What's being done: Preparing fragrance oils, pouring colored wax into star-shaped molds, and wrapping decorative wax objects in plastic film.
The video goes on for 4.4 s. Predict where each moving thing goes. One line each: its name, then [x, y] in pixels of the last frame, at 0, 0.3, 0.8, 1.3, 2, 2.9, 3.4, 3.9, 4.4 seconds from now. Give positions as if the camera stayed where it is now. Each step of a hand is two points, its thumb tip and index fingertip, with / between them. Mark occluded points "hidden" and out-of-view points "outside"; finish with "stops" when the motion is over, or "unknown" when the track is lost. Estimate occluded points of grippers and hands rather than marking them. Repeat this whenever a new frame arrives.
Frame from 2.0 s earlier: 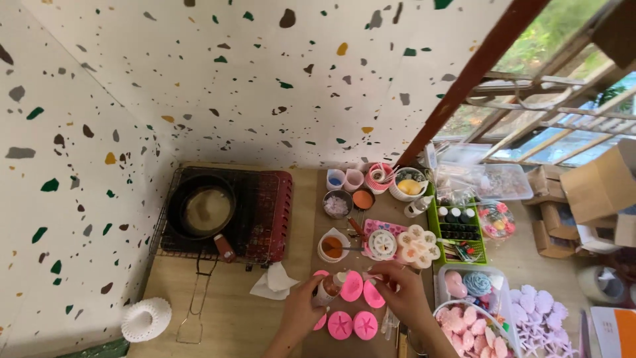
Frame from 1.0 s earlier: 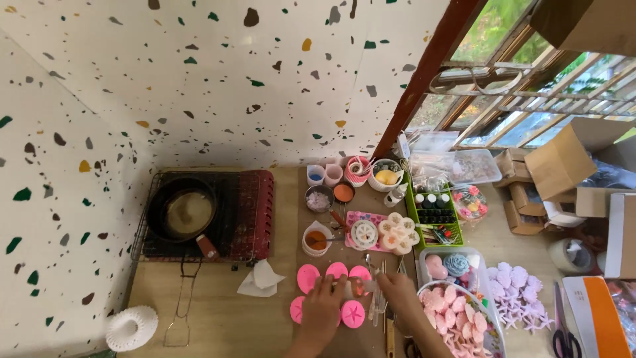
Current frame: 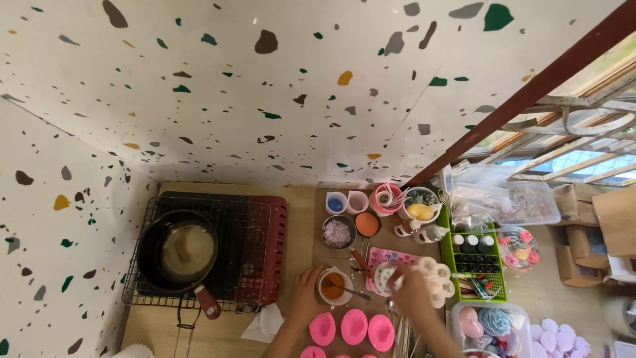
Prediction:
translucent pouring cup with spout: [334, 285] [329, 290] [331, 293] [339, 327] [345, 338] [340, 331] stops
white ribbed paper cup: hidden hidden [326, 308] [337, 340] [341, 349] [336, 342] stops
metal stirring spoon: [353, 292] [334, 293] [332, 303] [343, 335] [348, 348] [344, 351] [342, 353] [340, 347] [338, 340]
left hand: [330, 308]/[320, 269] [334, 309]/[325, 274] [335, 308]/[322, 281] [349, 345]/[331, 310] [354, 356]/[337, 324] [350, 349]/[330, 315] stops
right hand: [390, 282]/[391, 271] [337, 302]/[335, 290] [338, 307]/[339, 304] [349, 335]/[348, 329] [357, 357]/[357, 346] outside/[349, 348] [348, 356]/[347, 343] [346, 356]/[343, 341] [345, 348]/[343, 339]

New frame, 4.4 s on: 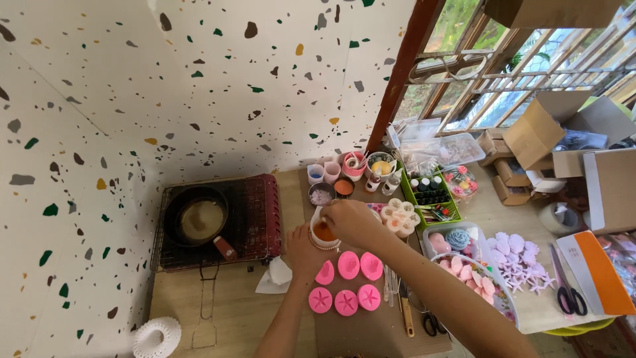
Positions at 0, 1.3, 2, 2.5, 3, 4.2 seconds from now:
translucent pouring cup with spout: [324, 231] [327, 229] [324, 231] [325, 236] [331, 234] [337, 237]
white ribbed paper cup: [324, 245] [327, 244] [324, 245] [326, 246] [329, 247] [337, 251]
metal stirring spoon: [322, 223] [327, 221] [327, 228] hidden hidden [336, 229]
left hand: [337, 247]/[315, 224] [338, 248]/[317, 223] [337, 249]/[319, 225] [342, 252]/[324, 227] [347, 254]/[328, 229] [347, 255]/[330, 230]
right hand: [327, 223]/[326, 222] [330, 222]/[328, 221] [331, 226]/[328, 225] [330, 229]/[331, 228] [336, 230]/[338, 229] [344, 232]/[341, 230]

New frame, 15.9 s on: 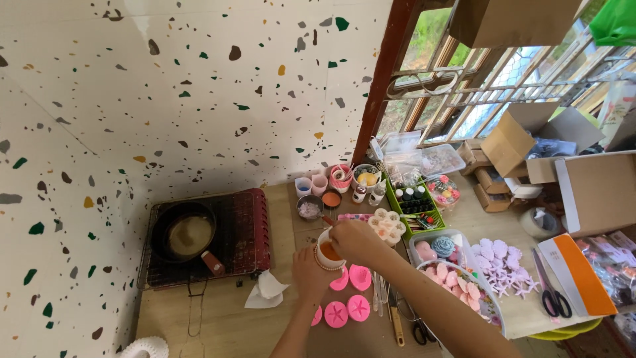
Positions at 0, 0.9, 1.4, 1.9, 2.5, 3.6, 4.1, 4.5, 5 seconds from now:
translucent pouring cup with spout: [330, 251] [330, 248] [332, 256] [334, 260] [343, 253] [379, 304] [379, 307] stops
white ribbed paper cup: [330, 266] [326, 266] [330, 273] [334, 279] [341, 269] [317, 252] stops
metal stirring spoon: [331, 243] [360, 278] [412, 293] [394, 286] hidden hidden hidden hidden hidden
left hand: [342, 269]/[320, 246] [336, 273]/[318, 251] [342, 279]/[324, 256] [345, 282]/[324, 263] [354, 271]/[325, 256] [320, 265]/[304, 242] [313, 275]/[301, 258] [307, 293]/[296, 277] [303, 298]/[293, 281]
right hand: [333, 244]/[333, 243] [384, 308]/[372, 291] [414, 317]/[413, 303] [391, 317]/[394, 301] [349, 273]/[364, 256] [394, 311]/[394, 304] stops

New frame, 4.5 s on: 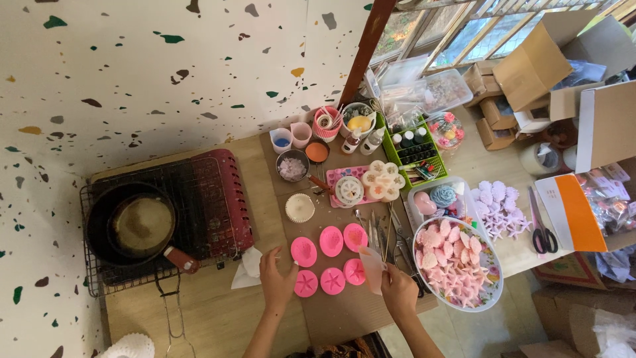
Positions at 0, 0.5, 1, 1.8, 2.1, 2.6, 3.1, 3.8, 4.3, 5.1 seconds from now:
translucent pouring cup with spout: [373, 268] [373, 270] [373, 271] [384, 269] [386, 272] [393, 284] [391, 286] [405, 289] [409, 294] [388, 285]
left hand: [295, 263]/[280, 247] [291, 269]/[277, 252] [290, 273]/[277, 256] [279, 284]/[266, 270] [264, 307]/[257, 292] [259, 310]/[239, 296] [259, 308]/[239, 294] [350, 295]/[340, 272] [369, 284]/[358, 254] [285, 288]/[280, 273]
right hand: [386, 272]/[386, 265] [386, 273]/[386, 266] [387, 274]/[387, 266] [399, 274]/[402, 269] [402, 278]/[405, 271] [414, 288]/[415, 281] [412, 289]/[412, 282] [423, 290]/[427, 286] [431, 295]/[435, 292] [405, 286]/[402, 279]

